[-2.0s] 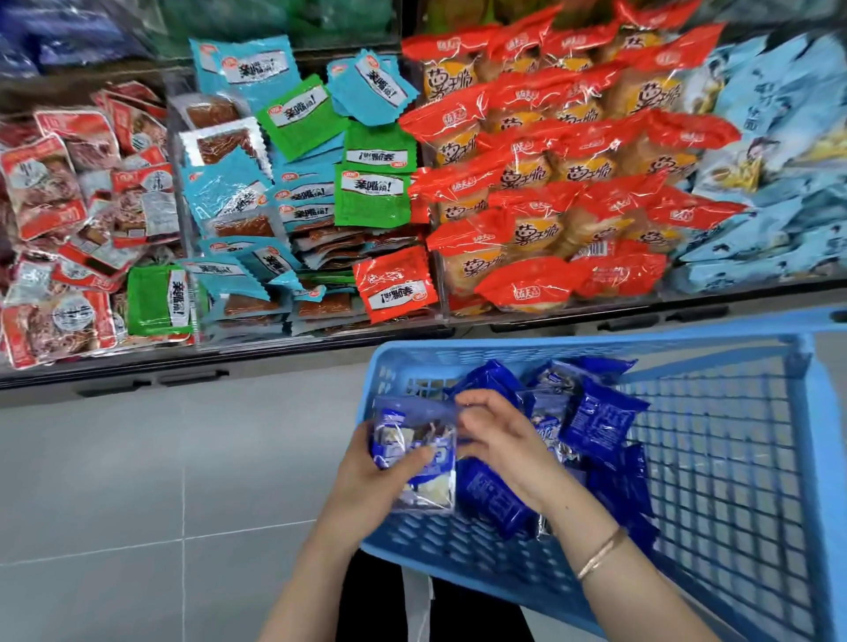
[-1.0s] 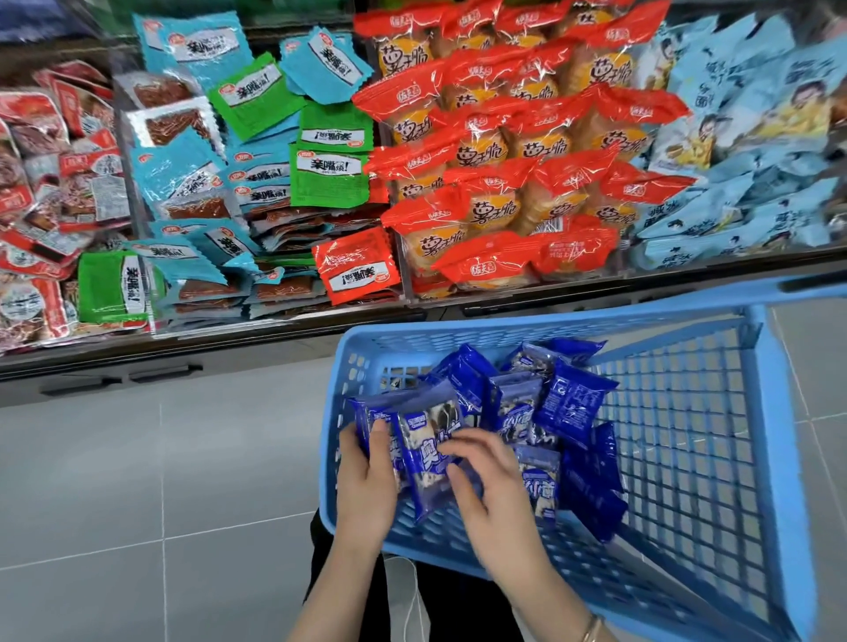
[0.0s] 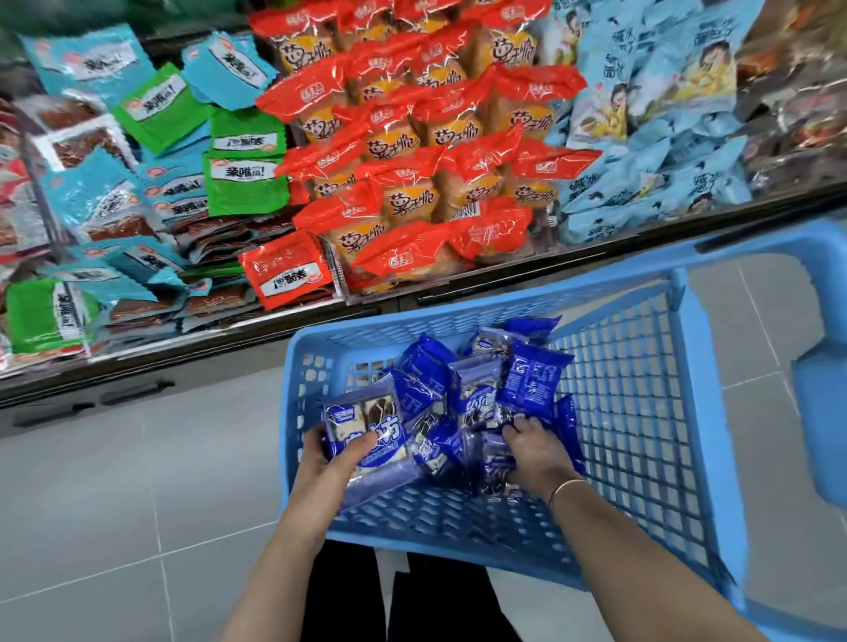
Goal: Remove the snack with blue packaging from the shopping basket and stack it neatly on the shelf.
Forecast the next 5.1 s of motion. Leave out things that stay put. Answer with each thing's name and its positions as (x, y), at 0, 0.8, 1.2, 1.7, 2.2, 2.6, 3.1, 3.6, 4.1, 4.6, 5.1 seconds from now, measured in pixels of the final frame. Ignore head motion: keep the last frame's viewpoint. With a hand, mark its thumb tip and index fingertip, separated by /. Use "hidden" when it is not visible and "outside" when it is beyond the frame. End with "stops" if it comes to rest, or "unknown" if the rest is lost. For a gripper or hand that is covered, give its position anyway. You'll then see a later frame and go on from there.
blue snack packet: (369, 438) outside outside hidden hidden hidden hidden hidden hidden outside outside
blue snack packet: (498, 465) (432, 443) (99, 480) outside outside outside outside outside outside hidden hidden
left hand: (377, 433)/(354, 417) (100, 547)/(91, 505) outside outside unknown
right hand: (517, 466)/(505, 428) (477, 442)/(474, 453) (202, 473)/(163, 497) outside outside outside outside outside outside outside outside

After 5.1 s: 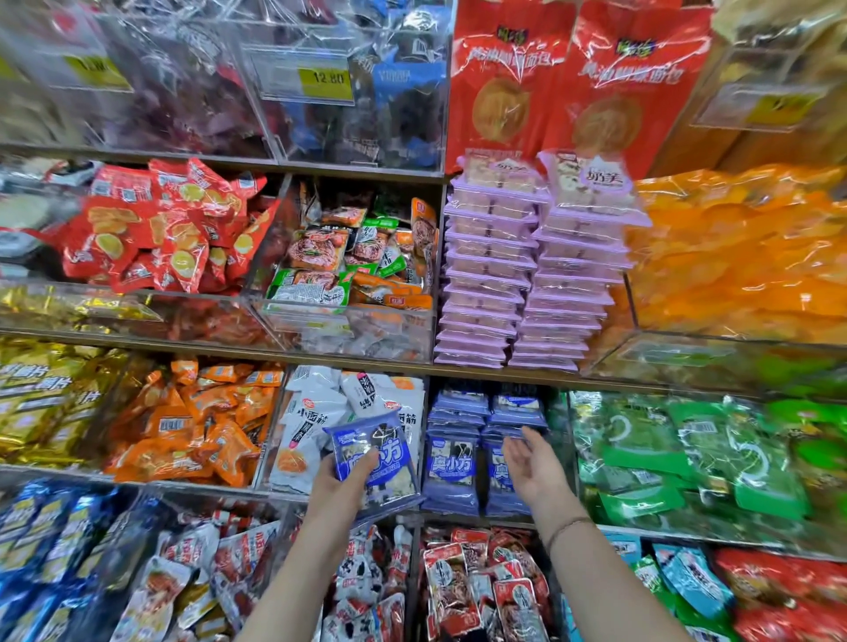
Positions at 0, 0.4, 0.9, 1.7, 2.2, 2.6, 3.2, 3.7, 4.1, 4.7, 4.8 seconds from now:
blue snack packet: (375, 463) (402, 468) (480, 407) (466, 395) stops
blue snack packet: hidden hidden (373, 470) (453, 456) (516, 412) (525, 402) stops
left hand: (375, 443)/(348, 441) (381, 442)/(354, 445) (349, 448)/(346, 452) (435, 441)/(434, 442) (428, 479)/(395, 447) (426, 472)/(394, 445) (428, 475)/(395, 444) (449, 629)/(439, 624) outside outside outside
right hand: (516, 429)/(513, 430) (411, 495)/(424, 483) (494, 418)/(499, 423) (467, 481)/(473, 461) (528, 424)/(523, 420) (516, 451)/(519, 445) (501, 441)/(495, 426) (544, 608)/(541, 611) outside outside outside

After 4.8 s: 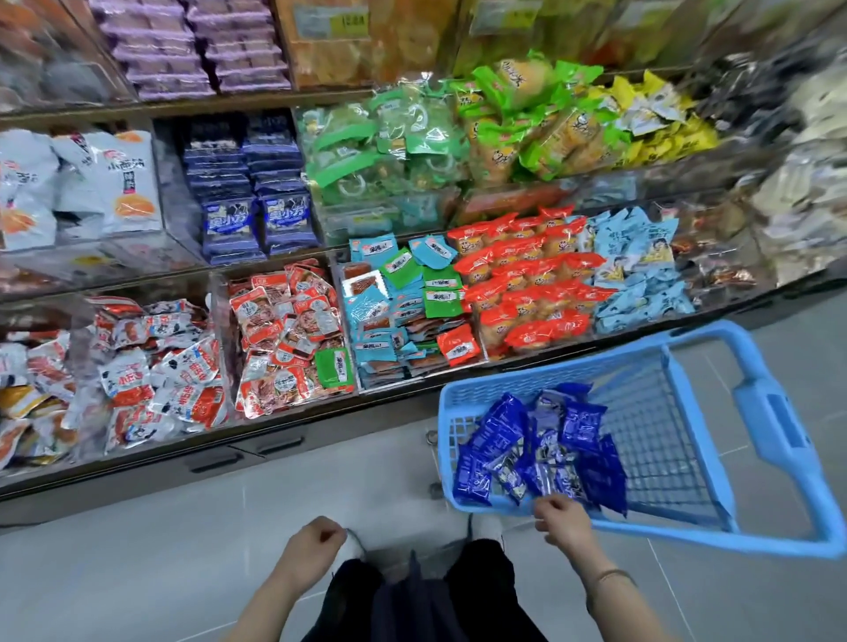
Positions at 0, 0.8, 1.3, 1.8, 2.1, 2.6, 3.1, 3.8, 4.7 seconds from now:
blue snack packet: (474, 477) (474, 477) (468, 479) (484, 448) (480, 434) (448, 450) (461, 442) hidden hidden
blue snack packet: (491, 438) (491, 438) (491, 438) (491, 438) (491, 438) (479, 450) (483, 441) (442, 448) (450, 434)
blue snack packet: (508, 414) (508, 414) (508, 414) (508, 414) (508, 414) (508, 414) (508, 414) (504, 417) (481, 447)
left hand: (339, 538)/(343, 546) (443, 440)/(444, 450) (439, 438)/(443, 449) (459, 438)/(445, 436) (479, 432)/(483, 428) (441, 443)/(445, 433) (472, 414)/(474, 421) (454, 436)/(445, 425) (484, 435)/(470, 428)
right hand: (541, 512)/(536, 517) (530, 451)/(525, 449) (481, 460)/(466, 437) (491, 456)/(491, 438) (507, 474)/(491, 448) (490, 446)/(495, 433) (513, 462)/(504, 443) (511, 425)/(508, 406) (519, 469)/(497, 440)

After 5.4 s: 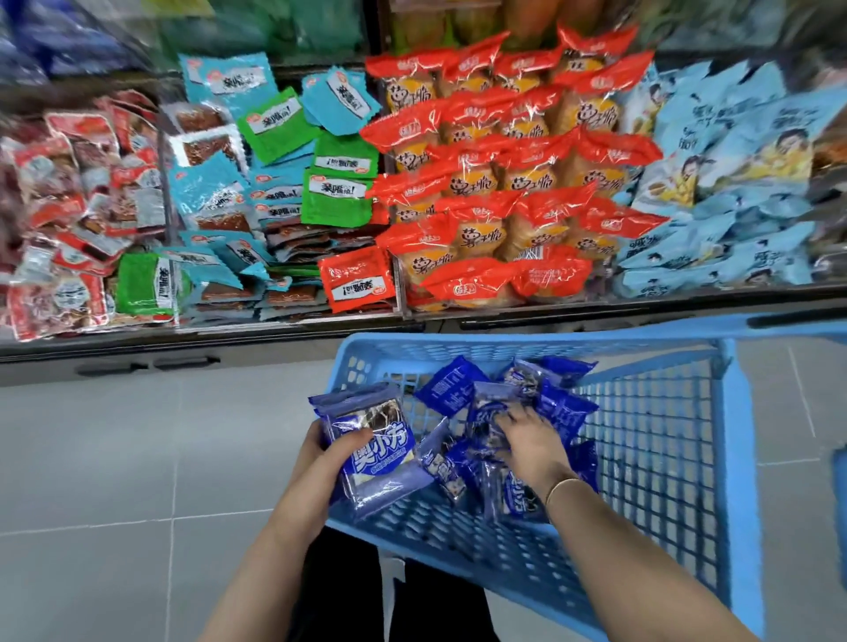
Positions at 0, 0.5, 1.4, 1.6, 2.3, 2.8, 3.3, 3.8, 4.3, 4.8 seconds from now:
blue snack packet: (373, 447) (218, 530) outside outside outside outside outside outside outside outside
blue snack packet: (494, 413) (509, 432) (34, 301) outside outside outside outside stops
left hand: (368, 435)/(361, 413) (220, 496)/(221, 466) outside outside outside outside outside outside outside outside
right hand: (501, 446)/(497, 416) (551, 424)/(570, 432) (95, 324)/(85, 330) (28, 204)/(7, 203) outside outside outside outside outside outside

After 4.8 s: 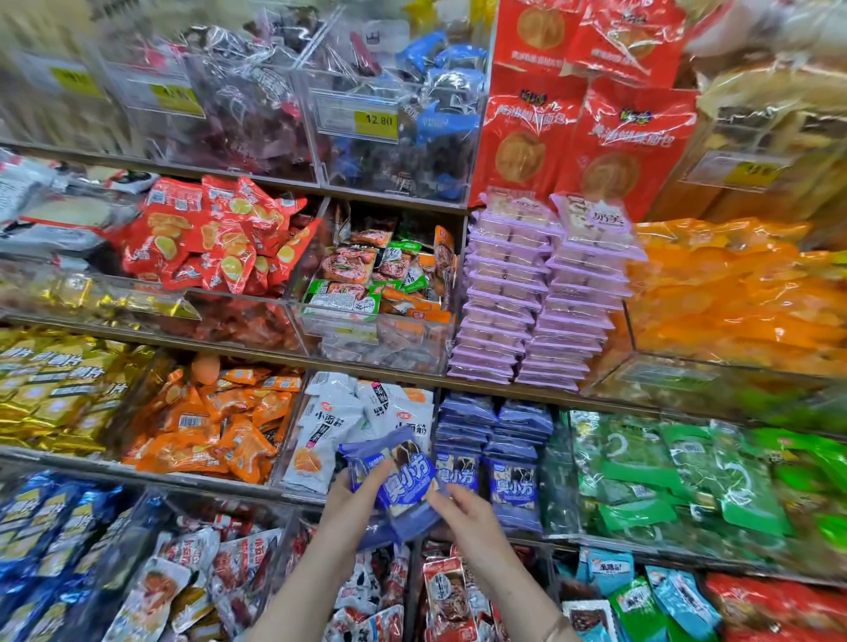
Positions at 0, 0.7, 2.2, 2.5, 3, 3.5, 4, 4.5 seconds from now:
blue snack packet: hidden (368, 479) (491, 463) (525, 429) (526, 416) (520, 416) (530, 416) (530, 416)
blue snack packet: (401, 482) (477, 417) (470, 404) stops
left hand: (390, 452)/(378, 458) (361, 443)/(332, 449) (416, 474)/(378, 430) (411, 484)/(378, 463) (408, 476)/(375, 462) (409, 483)/(376, 462) (410, 488)/(378, 461) (422, 481)/(380, 443)
right hand: (424, 492)/(417, 509) (492, 426)/(493, 429) (504, 475)/(505, 470) (538, 438)/(534, 434) (541, 423)/(541, 422) (523, 421)/(515, 435) (475, 451)/(468, 460) (482, 465)/(473, 466)

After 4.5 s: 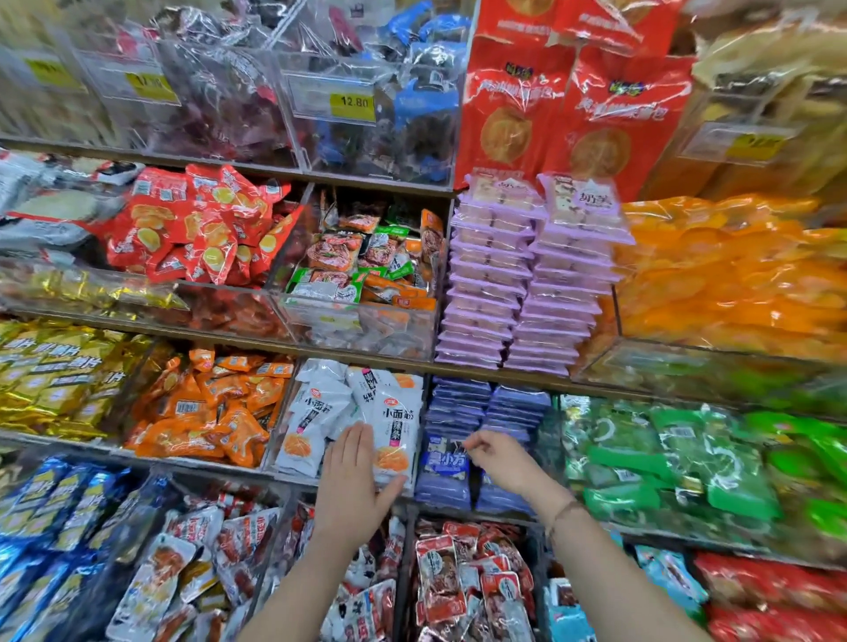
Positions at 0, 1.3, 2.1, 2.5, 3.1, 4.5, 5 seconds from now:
left hand: (405, 466)/(369, 428) outside outside outside outside outside outside
right hand: (470, 450)/(461, 450) outside outside outside outside outside outside

